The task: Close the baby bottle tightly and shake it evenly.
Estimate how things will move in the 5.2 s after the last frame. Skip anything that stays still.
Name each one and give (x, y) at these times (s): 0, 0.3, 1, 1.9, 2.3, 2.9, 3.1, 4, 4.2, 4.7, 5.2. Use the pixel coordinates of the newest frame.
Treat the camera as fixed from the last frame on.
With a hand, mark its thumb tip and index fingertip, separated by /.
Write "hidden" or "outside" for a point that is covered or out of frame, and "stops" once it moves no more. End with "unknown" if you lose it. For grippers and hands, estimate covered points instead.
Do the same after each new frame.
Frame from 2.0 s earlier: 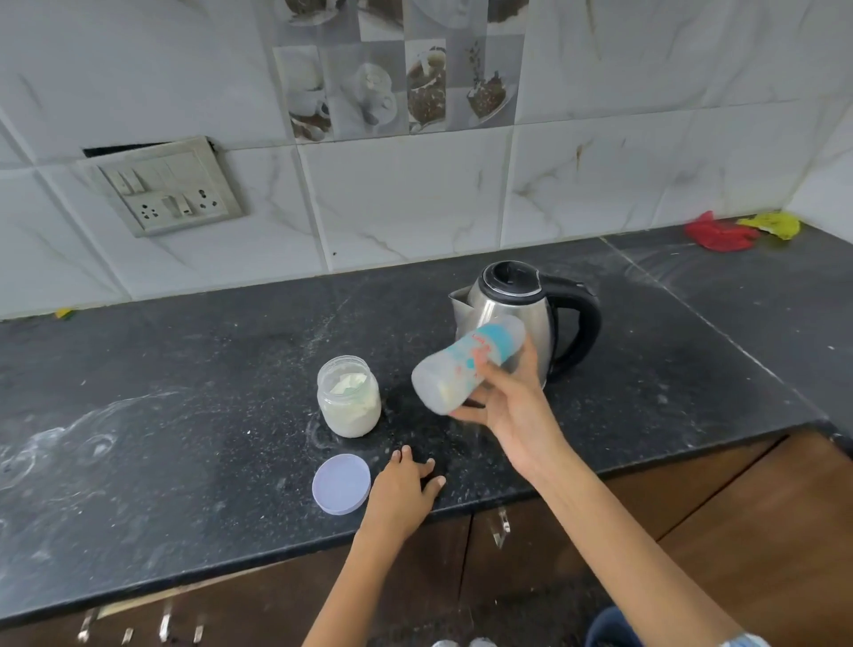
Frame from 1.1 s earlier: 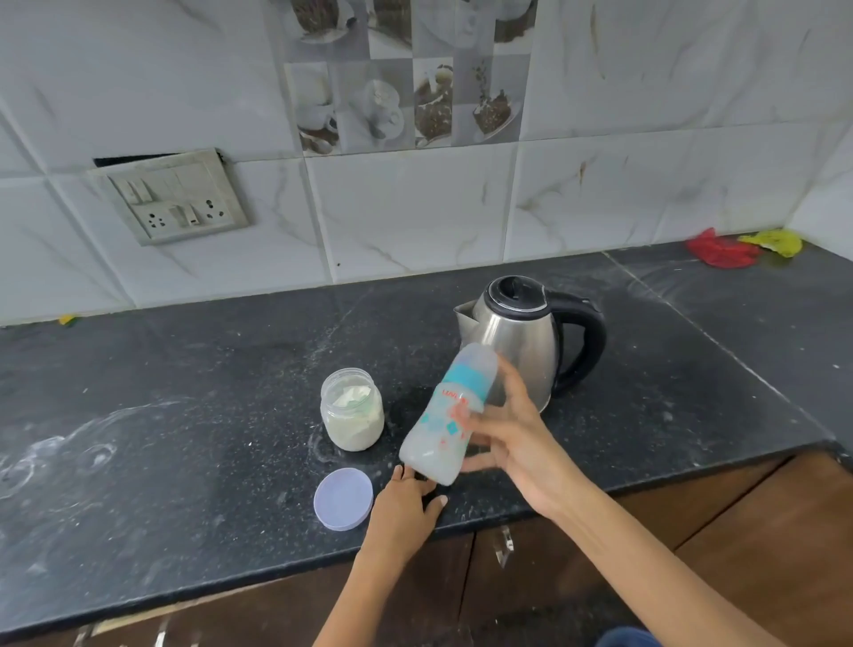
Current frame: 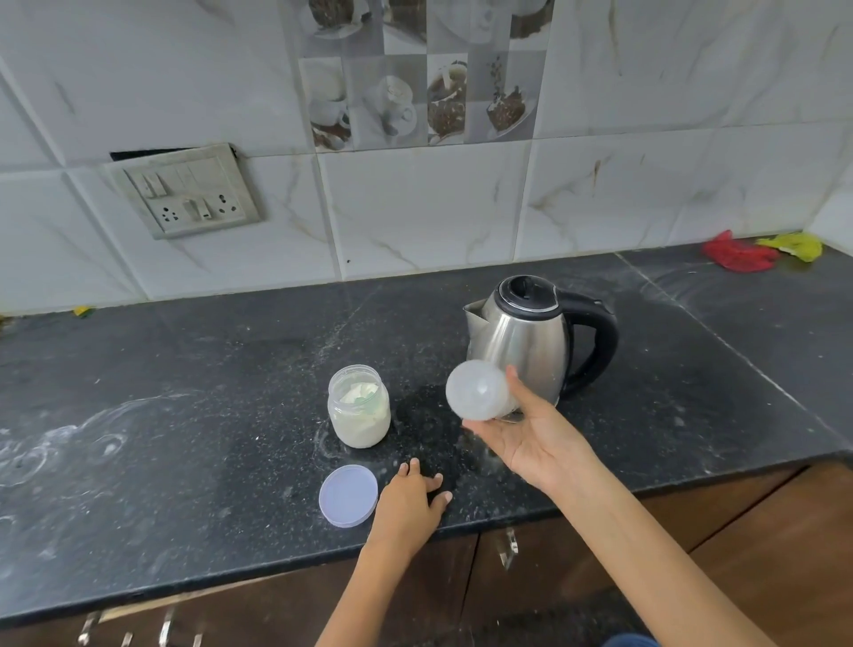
baby bottle with blue collar: (482, 391) (497, 381) (467, 422) (459, 443) (468, 418) (474, 437) (459, 446) (489, 404) (496, 389) (490, 453) (507, 429)
left hand: (447, 484)/(441, 462) (447, 483)/(441, 460) (445, 505)/(436, 483) (447, 501)/(434, 495) (446, 502)/(434, 488) (441, 504)/(431, 485) (442, 507)/(435, 478) (444, 505)/(432, 466) (445, 504)/(430, 461) (443, 503)/(434, 475) (444, 504)/(430, 461)
right hand: (488, 384)/(482, 373) (491, 378)/(527, 344) (474, 412)/(495, 365) (472, 427)/(491, 382) (477, 406)/(498, 369) (480, 424)/(499, 386) (470, 432)/(489, 390) (509, 391)/(497, 387) (510, 381)/(482, 390) (488, 419)/(475, 417) (479, 431)/(490, 404)

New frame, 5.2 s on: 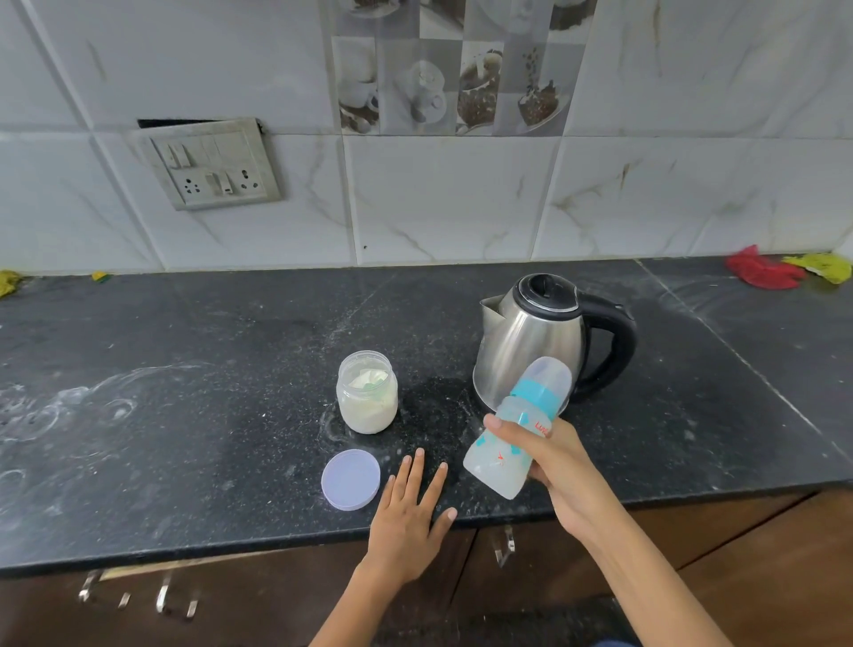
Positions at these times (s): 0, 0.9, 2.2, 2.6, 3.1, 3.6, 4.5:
baby bottle with blue collar: (518, 427) (504, 389) (484, 396) (450, 435) (483, 384) (464, 413) (481, 409)
left hand: (446, 497)/(435, 452) (444, 496)/(433, 471) (446, 500)/(437, 473) (447, 498)/(434, 480) (448, 500)/(437, 483) (457, 509)/(441, 456) (456, 504)/(439, 454)
right hand: (491, 426)/(502, 401) (500, 396)/(538, 353) (485, 399)/(505, 362) (468, 415)/(496, 370) (492, 376)/(512, 350) (485, 396)/(505, 360) (496, 404)/(512, 363)

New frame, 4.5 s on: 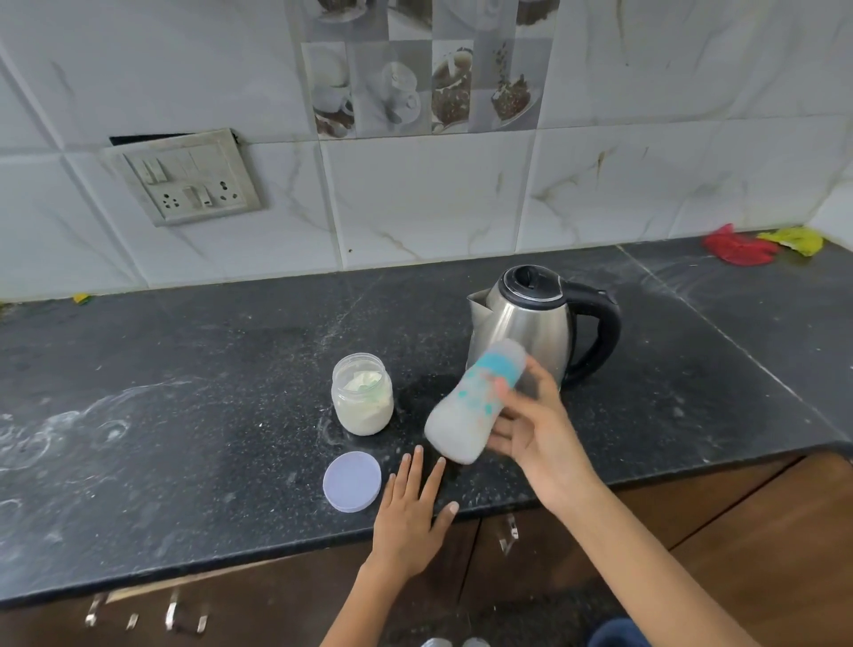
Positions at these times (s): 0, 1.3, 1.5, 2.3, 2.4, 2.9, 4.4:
baby bottle with blue collar: (475, 402) (478, 423) (480, 418) (491, 458) (483, 468) (468, 429) (500, 402)
left hand: (457, 497)/(437, 450) (447, 493)/(433, 450) (446, 493)/(433, 450) (443, 490)/(437, 459) (445, 500)/(438, 465) (444, 493)/(433, 458) (447, 488)/(434, 472)
right hand: (489, 396)/(502, 355) (499, 393)/(508, 364) (491, 404)/(499, 375) (486, 424)/(473, 432) (488, 435)/(472, 440) (462, 435)/(491, 379) (499, 395)/(512, 376)

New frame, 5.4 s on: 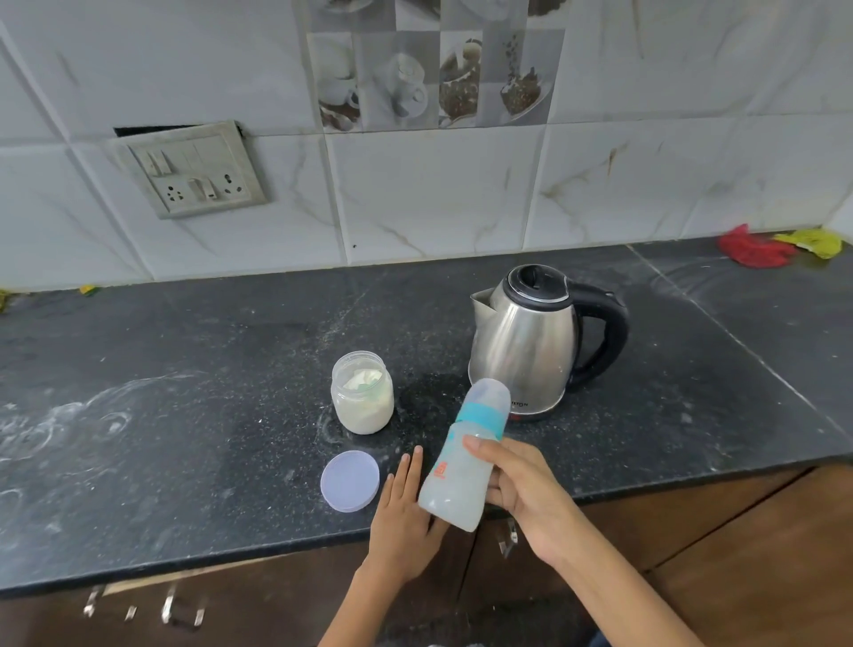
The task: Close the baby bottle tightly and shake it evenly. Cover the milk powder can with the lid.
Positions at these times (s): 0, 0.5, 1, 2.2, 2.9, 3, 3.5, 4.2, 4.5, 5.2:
baby bottle with blue collar: (467, 455) (476, 444) (469, 445) (479, 432) stops
round lavender lid: (349, 480) (349, 480) (349, 480) (340, 472) (366, 443) (370, 431) (378, 374) (352, 398) (359, 393) (359, 395)
clear jar of milk powder: (363, 394) (363, 394) (363, 394) (363, 394) (363, 394) (363, 394) (353, 392) (360, 426) stops
left hand: (444, 491)/(432, 453) (449, 496)/(434, 463) (447, 499)/(435, 468) (410, 473)/(401, 446) (386, 454)/(349, 412) (389, 446)/(352, 402) (387, 405)/(343, 373) (381, 419)/(341, 392) stops
right hand: (466, 447)/(455, 435) (475, 437)/(490, 395) (470, 443)/(502, 386) (429, 493)/(440, 458) (384, 425)/(367, 431) (385, 412)/(370, 414) (363, 391)/(373, 341) (347, 418)/(336, 371) (340, 392)/(376, 374) (350, 397)/(373, 370)

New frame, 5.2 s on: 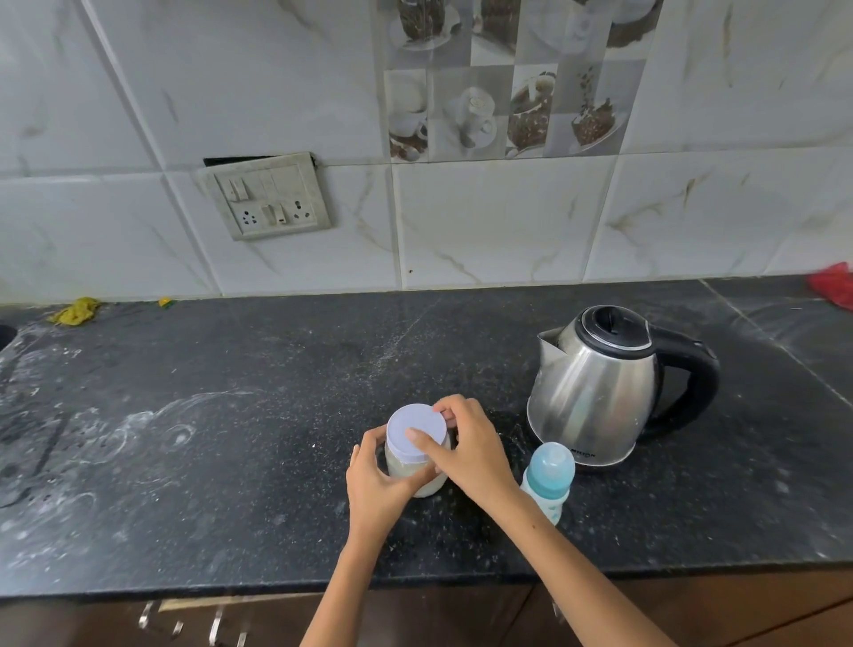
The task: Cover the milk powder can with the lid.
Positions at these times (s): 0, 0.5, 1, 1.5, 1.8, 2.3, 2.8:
baby bottle with blue collar: (546, 484) (546, 484) (546, 484) (545, 488) (523, 450) (489, 420) (488, 416)
round lavender lid: (416, 431) (408, 426) (414, 428) (416, 427) (417, 417) (407, 405) (408, 402)
clear jar of milk powder: (417, 460) (396, 454) (419, 460) (422, 459) (424, 450) (415, 439) (416, 434)
left hand: (439, 462)/(400, 429) (415, 454)/(398, 430) (447, 468)/(395, 429) (438, 459)/(396, 389) (442, 442)/(399, 387) (434, 426)/(391, 386) (439, 415)/(395, 389)
right hand: (409, 435)/(432, 406) (384, 442)/(411, 398) (464, 450)/(470, 404) (516, 502)/(558, 450) (497, 462)/(530, 425) (477, 437)/(500, 395) (482, 435)/(500, 399)

